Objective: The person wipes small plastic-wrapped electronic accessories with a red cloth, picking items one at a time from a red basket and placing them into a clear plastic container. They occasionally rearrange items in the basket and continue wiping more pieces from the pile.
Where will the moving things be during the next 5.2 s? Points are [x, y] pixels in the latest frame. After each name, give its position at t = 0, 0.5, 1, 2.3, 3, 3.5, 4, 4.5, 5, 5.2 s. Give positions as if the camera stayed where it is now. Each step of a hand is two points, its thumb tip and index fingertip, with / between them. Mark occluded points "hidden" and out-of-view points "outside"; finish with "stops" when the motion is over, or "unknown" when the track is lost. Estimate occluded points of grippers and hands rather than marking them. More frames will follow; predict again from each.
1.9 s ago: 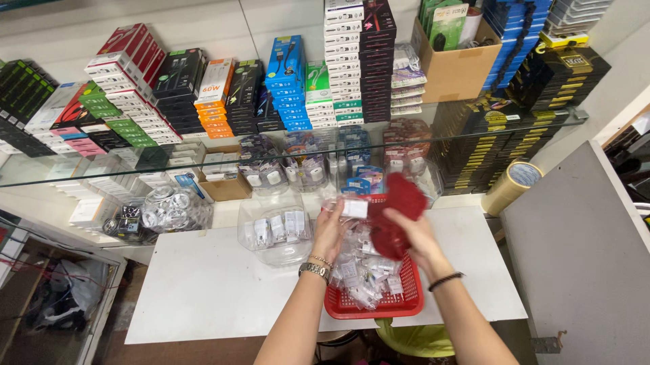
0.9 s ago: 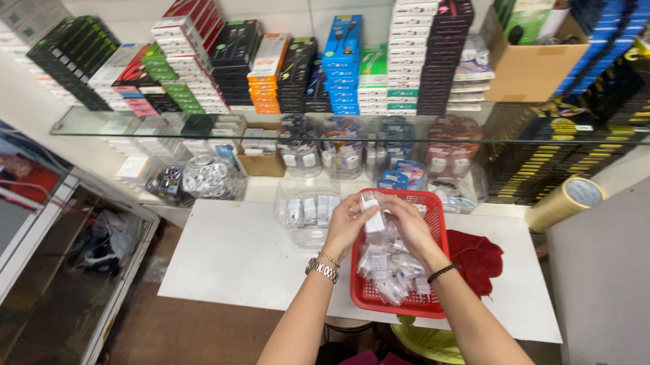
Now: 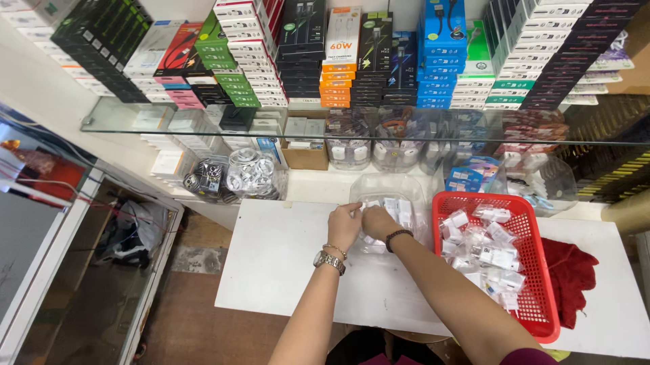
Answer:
red cloth: [568, 276] [568, 276] [568, 276] [509, 207] [493, 216] [550, 220] [563, 266] stops
plastic-wrapped white charger: hidden hidden hidden [450, 205] [452, 193] [423, 195] [464, 216] [387, 191] [377, 205] hidden
left hand: [359, 209]/[362, 204] [365, 211]/[368, 207] [433, 206]/[438, 201] [461, 201]/[474, 199] [440, 168]/[461, 178] [403, 167]/[424, 175] [470, 230]/[473, 206] [378, 174]/[374, 175] [370, 224]/[370, 214] [364, 224]/[368, 219]
right hand: [360, 219]/[362, 218] [361, 241]/[365, 243] [471, 233]/[469, 226] [491, 211]/[498, 191] [481, 194]/[471, 191] [532, 213]/[550, 200] [478, 198]/[471, 181] [384, 194]/[385, 171] [377, 213]/[374, 190] [393, 201]/[392, 186]

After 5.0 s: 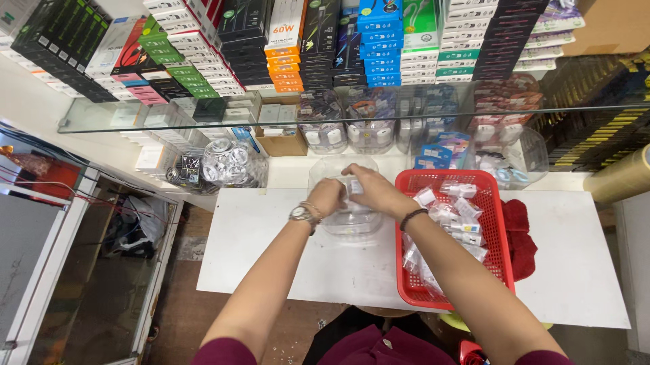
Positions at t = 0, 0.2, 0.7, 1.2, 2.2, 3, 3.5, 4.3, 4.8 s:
red cloth: [519, 238] [519, 238] [519, 238] [519, 238] [451, 190] [447, 199] [447, 187] [520, 222] [520, 222]
plastic-wrapped white charger: hidden hidden hidden [439, 208] [412, 193] [408, 202] [413, 199] [416, 204] [354, 172]
left hand: [347, 206]/[346, 196] [343, 207]/[349, 201] [356, 191]/[355, 187] [451, 212]/[444, 210] [425, 192]/[436, 186] [416, 178]/[432, 187] [430, 186]/[436, 198] [420, 200]/[405, 170] [342, 163]/[347, 160]
right hand: [349, 195]/[344, 172] [362, 182]/[361, 167] [445, 192]/[446, 190] [438, 221]/[447, 203] [458, 185]/[465, 173] [444, 196]/[450, 179] [446, 176]/[456, 169] [419, 175]/[411, 169] [355, 180]/[344, 153]

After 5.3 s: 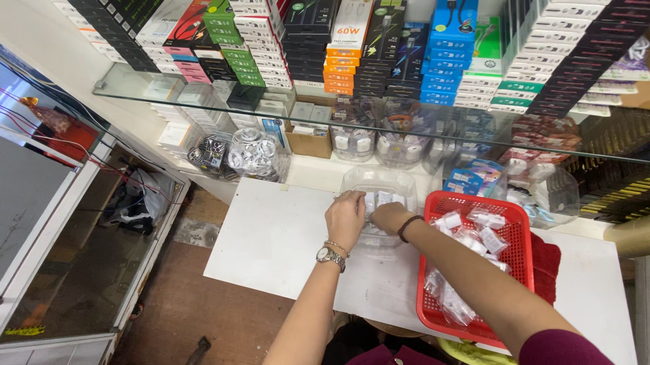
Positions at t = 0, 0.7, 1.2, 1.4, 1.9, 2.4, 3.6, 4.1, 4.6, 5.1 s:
red cloth: [545, 266] [545, 266] [545, 266] [545, 266] [532, 267] [521, 237] [511, 211] [549, 268] stops
plastic-wrapped white charger: hidden hidden hidden hidden [434, 252] [456, 218] [443, 204] [455, 211] [439, 197] [354, 201]
left hand: [362, 198]/[363, 195] [368, 204]/[369, 201] [430, 209]/[433, 206] [440, 223]/[437, 213] [433, 265]/[429, 247] [456, 231]/[456, 215] [443, 206]/[442, 196] [443, 206]/[444, 196] [432, 204]/[427, 191] [333, 181]/[340, 176]
right hand: [386, 226]/[376, 224] [384, 230]/[381, 227] [443, 251]/[439, 244] [432, 264]/[429, 252] [503, 264]/[510, 235] [505, 239]/[521, 214] [510, 204]/[523, 198] [492, 222]/[486, 208] [458, 205]/[449, 192] [360, 205]/[352, 194]

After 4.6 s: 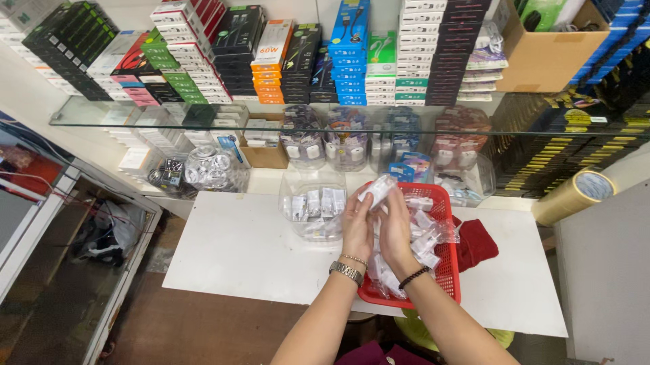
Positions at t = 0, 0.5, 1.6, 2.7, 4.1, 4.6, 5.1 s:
red cloth: [474, 243] [474, 243] [474, 243] [480, 215] [493, 227] [490, 265] [490, 265]
plastic-wrapped white charger: [377, 191] [308, 205] hidden hidden hidden hidden hidden
plastic-wrapped white charger: hidden hidden hidden [400, 226] [400, 221] [388, 213] [319, 185]
left hand: [370, 197]/[367, 186] [286, 187]/[293, 183] [382, 207]/[385, 202] [393, 207]/[405, 208] [401, 202]/[412, 203] [390, 190]/[379, 176] [289, 169]/[285, 162]
right hand: [392, 195]/[386, 185] [314, 208]/[306, 199] [385, 251]/[391, 232] [474, 226]/[489, 214] [472, 227]/[486, 228] [398, 196]/[390, 190] [322, 187]/[324, 181]

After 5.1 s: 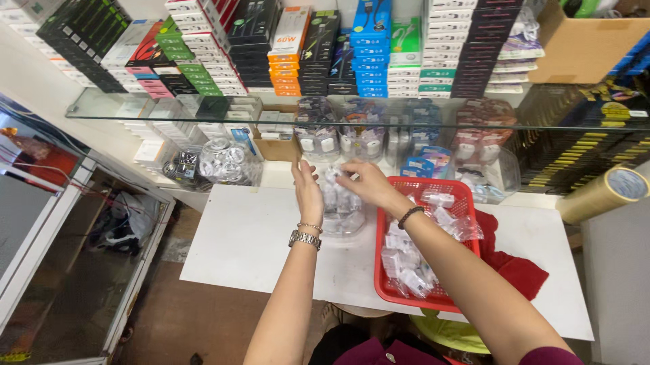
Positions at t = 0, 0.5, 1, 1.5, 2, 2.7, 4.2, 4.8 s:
red cloth: [509, 263] [509, 263] [509, 263] [509, 263] [499, 261] [452, 200] [503, 265] [503, 265]
plastic-wrapped white charger: [334, 180] [335, 216] hidden hidden hidden hidden hidden hidden
plastic-wrapped white charger: hidden hidden hidden [418, 214] [432, 224] [428, 204] [444, 219] [370, 183]
left hand: [304, 163]/[299, 156] [314, 187]/[311, 179] [328, 180]/[332, 175] [420, 212]/[425, 211] [433, 227]/[433, 218] [427, 204]/[437, 202] [442, 238]/[423, 188] [357, 174]/[349, 156]
right hand: [337, 182]/[339, 175] [348, 226]/[343, 220] [340, 198]/[341, 193] [456, 243]/[445, 229] [484, 236]/[489, 206] [444, 207]/[458, 189] [468, 219]/[468, 195] [371, 195]/[373, 178]

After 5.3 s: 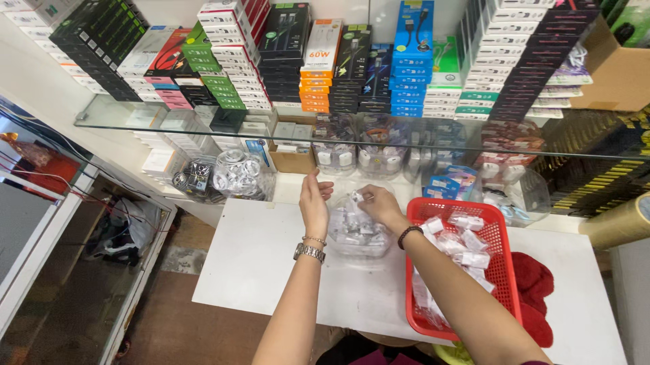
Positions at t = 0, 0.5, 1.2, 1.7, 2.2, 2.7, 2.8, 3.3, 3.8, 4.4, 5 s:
red cloth: [532, 292] [532, 292] [532, 292] [532, 292] [534, 279] [511, 234] [485, 240] [477, 238] [534, 245] [530, 267] [530, 267]
plastic-wrapped white charger: hidden hidden hidden [441, 245] [429, 233] [462, 234] [446, 214] [446, 219] [446, 224] [439, 196] [357, 195]
left hand: [310, 176]/[320, 173] [336, 185]/[345, 185] [407, 200]/[415, 200] [439, 240]/[437, 229] [419, 226]/[428, 220] [449, 230]/[453, 218] [449, 229]/[447, 211] [443, 220]/[452, 207] [430, 215]/[442, 214] [408, 208]/[387, 201] [361, 203]/[352, 206]
right hand: [359, 205]/[360, 192] [354, 224]/[348, 215] [458, 257]/[453, 245] [461, 238]/[459, 225] [516, 270]/[528, 258] [501, 210]/[495, 206] [466, 218]/[469, 204] [464, 216]/[473, 207] [553, 221]/[562, 222] [441, 205]/[446, 187] [398, 184]/[396, 172]

